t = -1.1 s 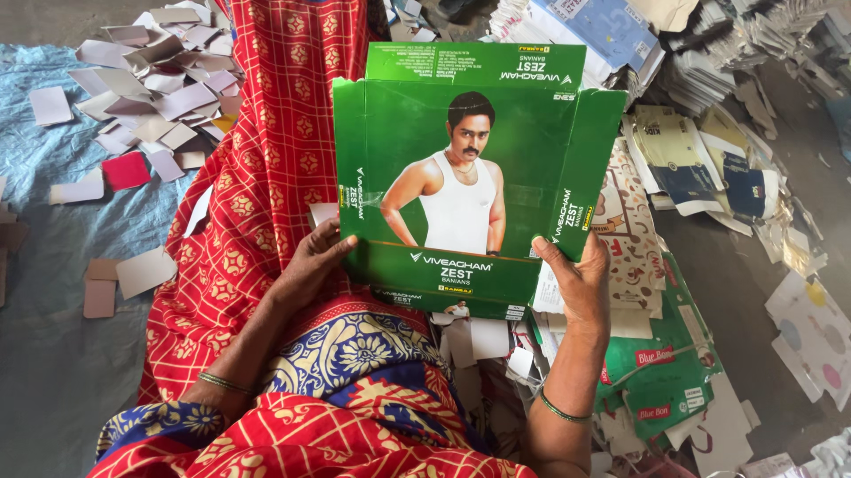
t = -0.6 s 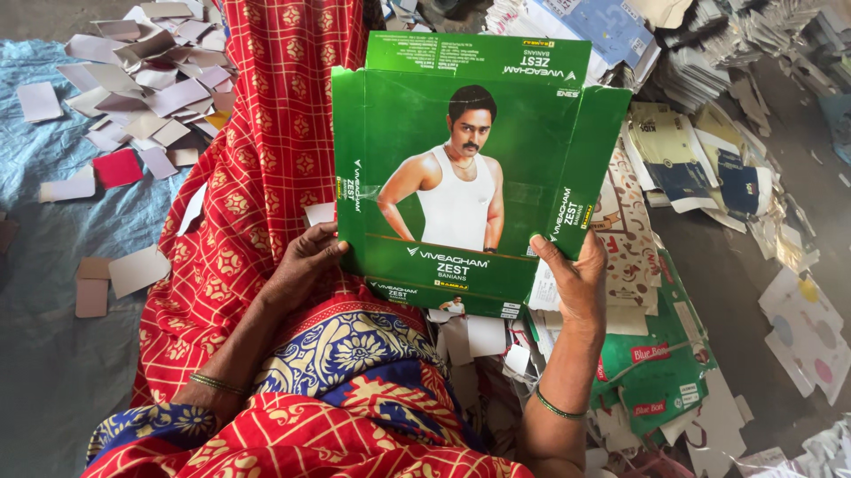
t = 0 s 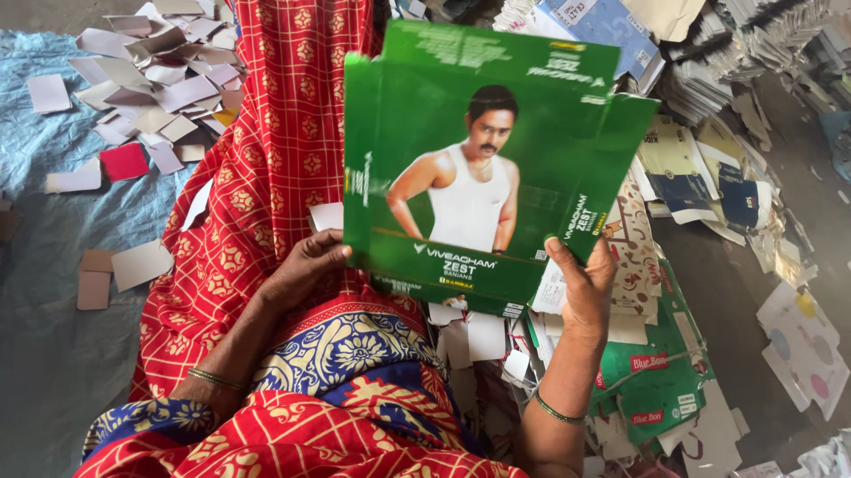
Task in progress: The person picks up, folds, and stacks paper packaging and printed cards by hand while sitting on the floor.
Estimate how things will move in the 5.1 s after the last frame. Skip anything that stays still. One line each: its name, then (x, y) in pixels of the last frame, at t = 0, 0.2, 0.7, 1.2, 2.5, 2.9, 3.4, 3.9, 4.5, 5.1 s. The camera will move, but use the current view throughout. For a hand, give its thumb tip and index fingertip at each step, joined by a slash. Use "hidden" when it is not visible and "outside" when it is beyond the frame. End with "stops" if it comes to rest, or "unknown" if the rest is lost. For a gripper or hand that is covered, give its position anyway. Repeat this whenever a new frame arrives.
flattened green undershirt box: (481, 166) (499, 155) (483, 161) (489, 155) (463, 118) (451, 140) (444, 157) (458, 125) (441, 111) (450, 98)
left hand: (343, 249)/(355, 242) (343, 252)/(356, 245) (339, 247)/(349, 223) (340, 243)/(343, 235) (317, 216)/(322, 188) (313, 217)/(318, 191) (328, 226)/(342, 208) (319, 214)/(330, 195) (303, 192)/(303, 165) (304, 168)/(305, 142)
right hand: (551, 241)/(563, 225) (560, 238)/(575, 219) (544, 239)/(557, 222) (544, 237)/(560, 219) (532, 195)/(547, 176) (529, 201)/(541, 181) (521, 210)/(531, 184) (529, 207)/(538, 191) (524, 207)/(527, 201) (527, 199)/(530, 202)

